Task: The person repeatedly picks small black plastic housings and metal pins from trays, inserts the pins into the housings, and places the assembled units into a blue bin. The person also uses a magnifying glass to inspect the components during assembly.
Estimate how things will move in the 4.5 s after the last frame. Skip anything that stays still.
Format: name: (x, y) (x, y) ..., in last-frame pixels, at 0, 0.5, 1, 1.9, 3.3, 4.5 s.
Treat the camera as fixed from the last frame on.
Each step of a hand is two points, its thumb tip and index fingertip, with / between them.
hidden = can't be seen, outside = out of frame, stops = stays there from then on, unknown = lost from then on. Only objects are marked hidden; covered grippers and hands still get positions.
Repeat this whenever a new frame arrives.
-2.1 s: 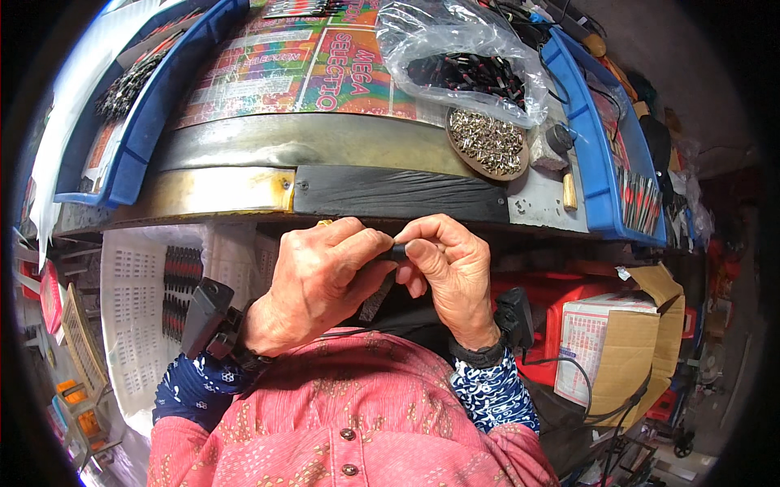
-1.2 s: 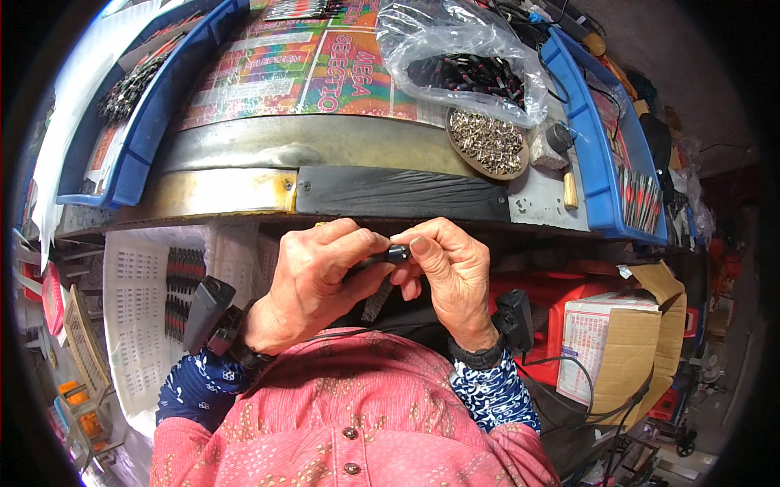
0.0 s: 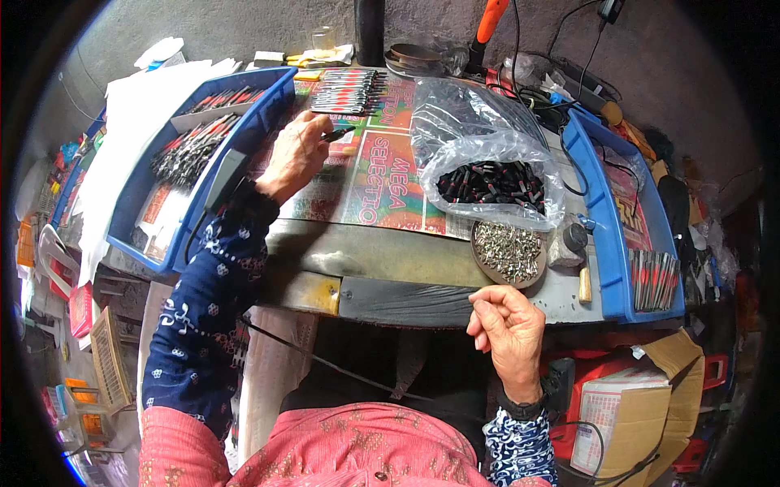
assembled drawing compass with black head: (329, 135) (343, 116) (344, 115) (337, 117) stops
left hand: (320, 141)/(328, 129) (334, 121)/(343, 114) (341, 114)/(349, 110) (232, 113)/(231, 113) (217, 123)/(216, 119) (225, 131)/(229, 122)
right hand: (476, 304)/(470, 298) (472, 313)/(471, 305) (472, 315)/(471, 306) (461, 280)/(459, 281) (645, 233)/(644, 236) (649, 259)/(653, 255)

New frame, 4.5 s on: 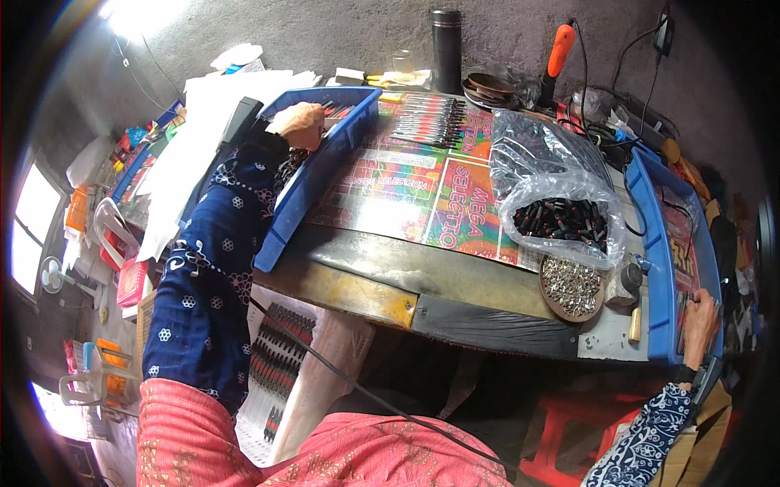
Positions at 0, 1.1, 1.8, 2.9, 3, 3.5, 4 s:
grey and red compass leg with thumbscrew: hidden (428, 228) (479, 348) (484, 377) (488, 375) stops
grey and red pointed compass leg: hidden (608, 311) (512, 363) (492, 379) stops
left hand: (309, 141)/(313, 133) (423, 229)/(443, 222) (486, 344)/(493, 332) (497, 359)/(499, 363) (498, 358)/(499, 363) (504, 354)/(505, 359) (504, 353)/(504, 360)
right hand: (696, 302)/(700, 298) (620, 280)/(613, 282) (503, 362)/(512, 315) (488, 374)/(498, 330) (491, 372)/(499, 331) (497, 368)/(500, 337) (495, 366)/(499, 336)

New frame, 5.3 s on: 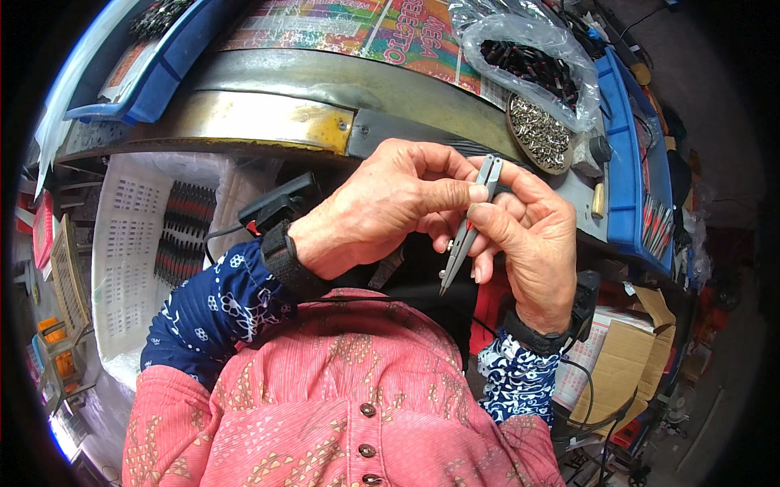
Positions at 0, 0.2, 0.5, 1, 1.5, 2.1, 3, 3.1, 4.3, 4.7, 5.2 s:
grey and red compass leg with thumbscrew: (466, 222) (463, 228) (456, 242) (465, 185) (459, 191) (459, 191) (454, 204) (453, 207) (443, 162) (434, 151) (432, 152)
grey and red pointed compass leg: (472, 226) (468, 234) (461, 250) (471, 190) (466, 196) (466, 196) (459, 210) (459, 214) (443, 170) (434, 158) (433, 159)
left hand: (481, 186)/(478, 196) (483, 201)/(477, 208) (483, 220)/(477, 226) (487, 151)/(481, 153) (476, 156)/(472, 160) (480, 156)/(473, 159) (474, 180)/(469, 182) (474, 182)/(469, 185) (448, 179)/(446, 159) (438, 170)/(434, 153) (436, 168)/(433, 154)
right hand: (473, 205)/(468, 168) (477, 210)/(475, 166) (488, 202)/(476, 171) (473, 179)/(477, 130) (465, 180)/(465, 140) (468, 180)/(466, 139) (467, 193)/(467, 146) (472, 192)/(470, 146) (553, 95)/(554, 92) (522, 73)/(533, 72) (541, 79)/(548, 73)

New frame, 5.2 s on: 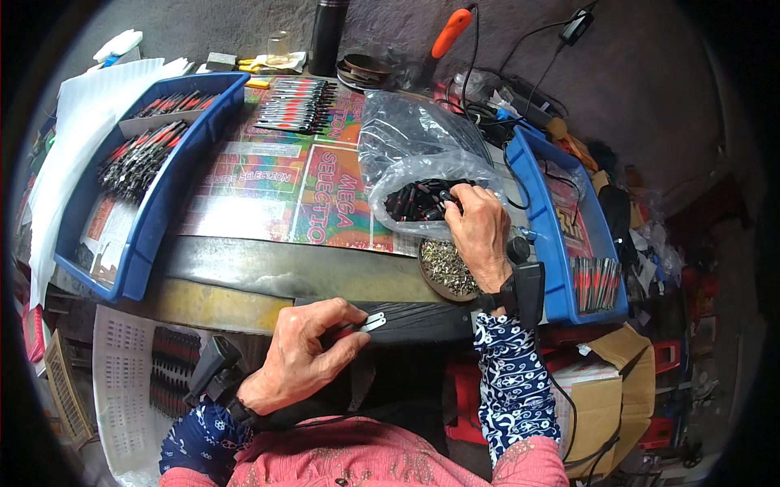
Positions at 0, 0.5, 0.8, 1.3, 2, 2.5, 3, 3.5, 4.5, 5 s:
grey and red compass leg with thumbscrew: (357, 323) (357, 337) (354, 357) (364, 379) (363, 398) (353, 405) (355, 411) (356, 402) (343, 364) (347, 370)
grey and red pointed compass leg: (358, 329) (359, 343) (356, 363) (366, 384) (364, 402) (355, 409) (356, 413) (356, 405) (344, 368) (348, 374)
black plastic compass head housing: (452, 200) (426, 280) (406, 343) (401, 368) (389, 396) (379, 403) (375, 408) (377, 400) (371, 360) (374, 365)
left hand: (362, 336)/(358, 324) (363, 350)/(361, 335) (361, 367)/(364, 351) (367, 392)/(374, 373) (370, 409)/(378, 391) (364, 415)/(366, 398) (363, 420)/(366, 403) (365, 410)/(364, 394) (358, 371)/(355, 353) (358, 378)/(357, 362)
right hand: (451, 203)/(456, 195) (432, 289)/(431, 272) (411, 353)/(412, 330) (411, 375)/(402, 356) (391, 403)/(389, 385) (384, 405)/(379, 391) (381, 410)/(376, 397) (379, 406)/(376, 390) (457, 301)/(459, 290) (461, 297)/(463, 293)

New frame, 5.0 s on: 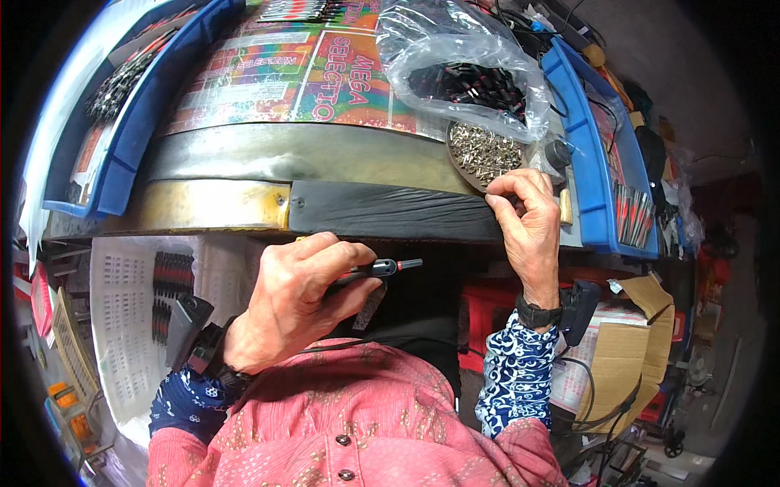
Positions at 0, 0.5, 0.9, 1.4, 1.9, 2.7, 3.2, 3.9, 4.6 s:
grey and red compass leg with thumbscrew: (353, 273) (369, 282) hidden hidden hidden hidden hidden hidden hidden
grey and red pointed compass leg: (355, 278) (371, 286) hidden hidden hidden hidden hidden hidden hidden
black plastic compass head housing: (388, 267) (396, 278) (394, 287) (397, 282) (401, 266) (427, 261) (443, 257) (431, 245) (424, 241)
small metal pin: hidden (414, 277) (401, 286) hidden hidden hidden hidden hidden hidden
left hand: (367, 284)/(367, 261) (375, 297)/(376, 270) (379, 306)/(378, 281) (378, 298)/(381, 277) (377, 285)/(389, 257) (394, 277)/(409, 251) (410, 269)/(420, 241) (409, 263)/(415, 234) (398, 261)/(402, 234)
right hand: (493, 197)/(496, 191) (419, 279)/(431, 268) (408, 286)/(419, 279) (411, 285)/(417, 275) (405, 265)/(414, 245) (420, 254)/(419, 258) (491, 208)/(500, 189) (489, 198)/(494, 187) (460, 237)/(475, 230)

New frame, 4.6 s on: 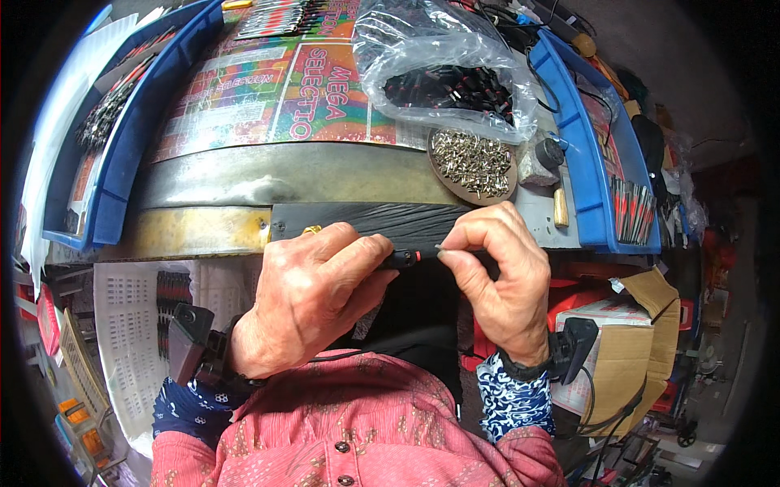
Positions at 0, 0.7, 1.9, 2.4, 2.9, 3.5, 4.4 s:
black plastic compass head housing: (406, 258) (403, 267) (409, 268) (408, 270) hidden hidden (391, 235)
small metal pin: (439, 248) (414, 270) hidden hidden hidden hidden hidden
left hand: (382, 279)/(382, 254) (384, 288)/(379, 266) (385, 298)/(386, 264) (382, 290)/(382, 269) (386, 304)/(393, 273) (383, 295)/(390, 274) (367, 251)/(368, 218)
right hand: (443, 252)/(458, 244) (419, 278)/(434, 269) (419, 274)/(431, 276) (411, 276)/(427, 247) (409, 272)/(400, 283) (406, 273)/(403, 282) (453, 235)/(441, 232)

